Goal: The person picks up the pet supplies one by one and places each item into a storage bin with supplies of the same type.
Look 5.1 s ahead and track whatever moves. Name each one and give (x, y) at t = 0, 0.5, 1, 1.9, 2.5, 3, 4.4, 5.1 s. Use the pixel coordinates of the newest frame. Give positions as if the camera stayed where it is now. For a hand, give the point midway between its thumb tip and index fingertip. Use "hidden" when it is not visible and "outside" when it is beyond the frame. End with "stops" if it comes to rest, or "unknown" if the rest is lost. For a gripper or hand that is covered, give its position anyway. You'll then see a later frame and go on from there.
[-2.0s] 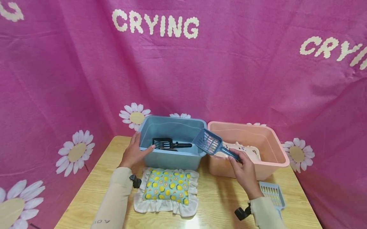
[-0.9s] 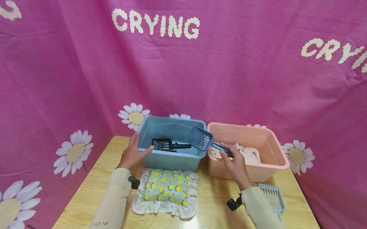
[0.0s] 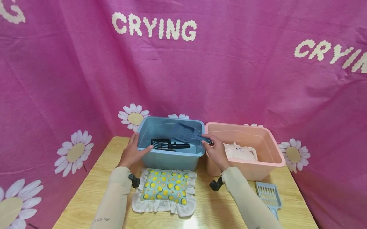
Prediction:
dark blue litter scoop: (187, 134) (178, 133) (175, 135) (172, 141) (172, 143) (163, 148) stops
right hand: (203, 137) (196, 135) (193, 137) (189, 139) (188, 140) (188, 140) (192, 141) (205, 143)

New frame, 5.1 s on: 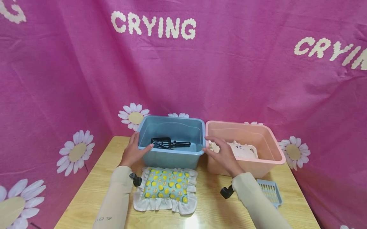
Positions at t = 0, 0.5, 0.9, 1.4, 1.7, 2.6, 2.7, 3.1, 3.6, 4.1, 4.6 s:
right hand: (206, 142) (227, 151) (246, 162) (258, 173) (265, 182) (273, 197) (274, 198) (277, 204) (277, 208) (274, 209) (272, 208)

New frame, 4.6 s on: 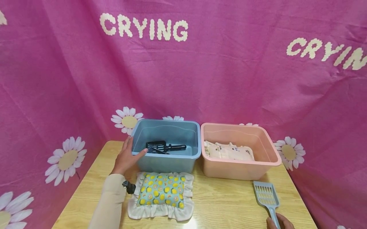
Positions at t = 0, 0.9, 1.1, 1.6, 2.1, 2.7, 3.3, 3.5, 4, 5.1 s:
light blue litter scoop: (267, 198) (266, 198) (265, 197) (267, 200) (266, 200) (270, 195) (267, 192) (264, 189) (263, 185) (244, 163)
right hand: (269, 209) (270, 208) (271, 209) (276, 210) (277, 211) (279, 208) (281, 207) (279, 204) (278, 200) (259, 176)

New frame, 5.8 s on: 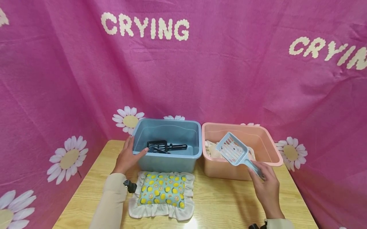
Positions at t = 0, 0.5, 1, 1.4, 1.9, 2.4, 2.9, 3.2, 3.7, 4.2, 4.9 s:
light blue litter scoop: (235, 151) (226, 147) (215, 147) (208, 143) (203, 142) (196, 140) (189, 141) (185, 140) (181, 141) (176, 139) (173, 137)
right hand: (250, 163) (241, 158) (231, 155) (226, 151) (221, 149) (213, 146) (207, 145) (203, 145) (199, 144) (195, 142) (190, 140)

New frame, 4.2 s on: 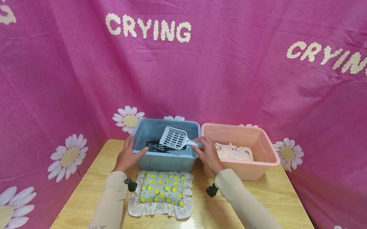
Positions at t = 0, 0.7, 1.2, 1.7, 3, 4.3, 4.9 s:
light blue litter scoop: (176, 139) (173, 137) (172, 141) (172, 146) (170, 151) stops
right hand: (194, 142) (190, 140) (188, 142) (186, 144) (185, 143) (185, 144) (181, 149)

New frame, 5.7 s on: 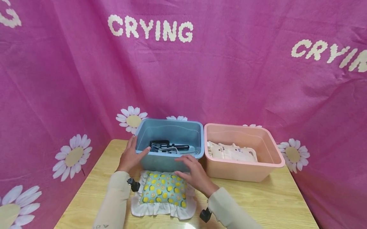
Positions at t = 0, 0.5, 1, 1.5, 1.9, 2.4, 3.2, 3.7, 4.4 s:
right hand: (177, 164) (172, 173) (171, 177) (169, 180) (169, 181) (167, 183) (162, 185) stops

